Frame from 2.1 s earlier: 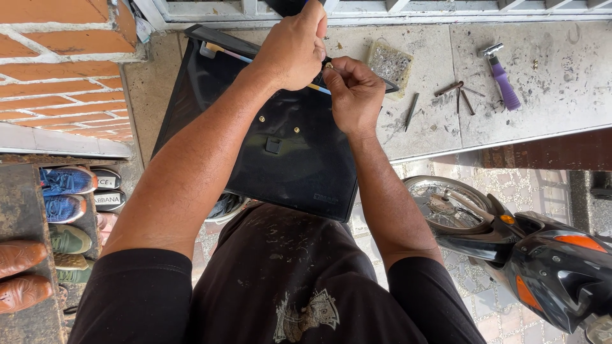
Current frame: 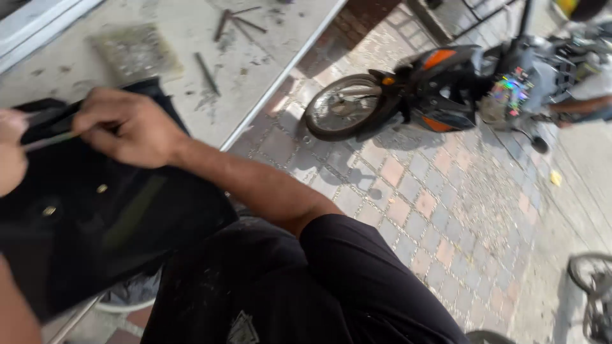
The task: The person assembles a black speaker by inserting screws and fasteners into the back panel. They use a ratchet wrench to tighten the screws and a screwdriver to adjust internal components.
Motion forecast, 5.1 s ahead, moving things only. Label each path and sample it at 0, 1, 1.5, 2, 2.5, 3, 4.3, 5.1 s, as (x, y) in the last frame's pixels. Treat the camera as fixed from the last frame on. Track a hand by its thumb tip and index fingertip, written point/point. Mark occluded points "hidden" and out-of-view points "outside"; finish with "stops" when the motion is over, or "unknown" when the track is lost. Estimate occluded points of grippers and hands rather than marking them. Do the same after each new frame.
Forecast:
black plastic document case: (81, 196) (44, 223) (36, 226) (34, 225) (36, 225) (43, 223) stops
right hand: (84, 130)/(79, 135) (40, 120)/(55, 110) (23, 118)/(19, 118) (18, 120)/(22, 118) (17, 119)/(19, 113) (19, 109)/(16, 107) (9, 111)/(10, 111) (4, 109)/(2, 100)

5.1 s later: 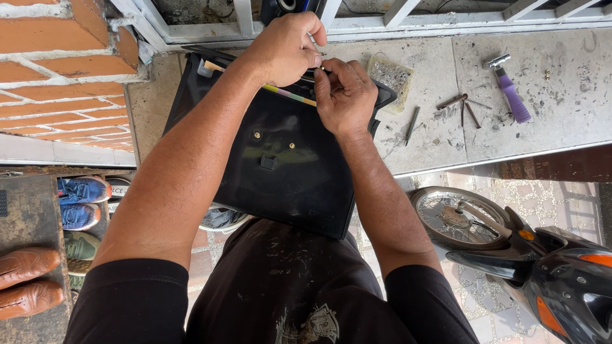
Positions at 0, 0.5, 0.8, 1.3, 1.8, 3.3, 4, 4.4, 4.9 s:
right hand: (319, 70)/(323, 64) (321, 72)/(325, 70) (320, 68)/(323, 64) (319, 68)/(323, 63) (323, 70)/(320, 63) (325, 65)/(335, 59) (326, 64)/(337, 59) (326, 67)/(338, 51) (326, 70)/(330, 65)

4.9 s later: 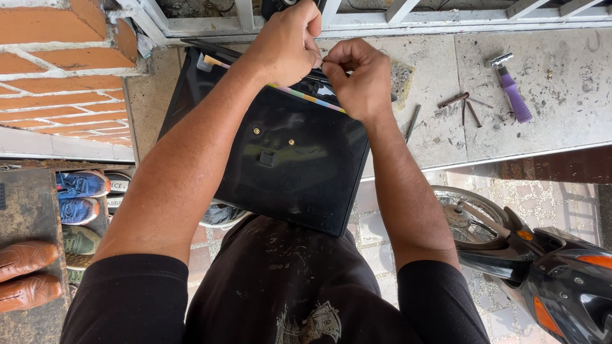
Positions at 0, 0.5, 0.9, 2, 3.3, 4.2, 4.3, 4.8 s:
black plastic document case: (267, 136) (264, 136) (261, 138) (259, 138) (257, 142) (250, 150) (244, 153) (245, 176)
left hand: (308, 58)/(313, 39) (305, 93)/(302, 88) (302, 110)/(294, 104) (304, 105)/(290, 89) (304, 75)/(304, 54) (262, 227)/(250, 212) (255, 227)/(238, 219) (166, 202)/(149, 200)
right hand: (325, 66)/(329, 61) (320, 102)/(327, 85) (315, 114)/(318, 106) (310, 104)/(308, 105) (326, 77)/(325, 83) (332, 48)/(351, 76) (336, 64)/(346, 83) (358, 113)/(361, 116)

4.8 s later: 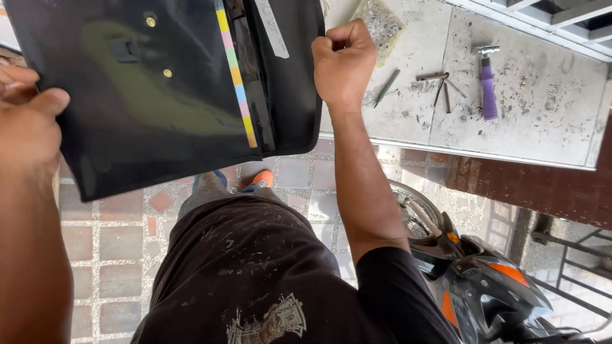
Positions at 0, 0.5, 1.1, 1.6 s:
black plastic document case: (172, 81) (202, 79) (138, 54) (141, 48)
left hand: (60, 92)/(32, 79) (268, 117)/(248, 81) (223, 121)/(213, 84) (165, 119)/(157, 87)
right hand: (326, 41)/(328, 43) (337, 51)/(337, 51) (346, 81)/(338, 79) (344, 129)/(343, 125)

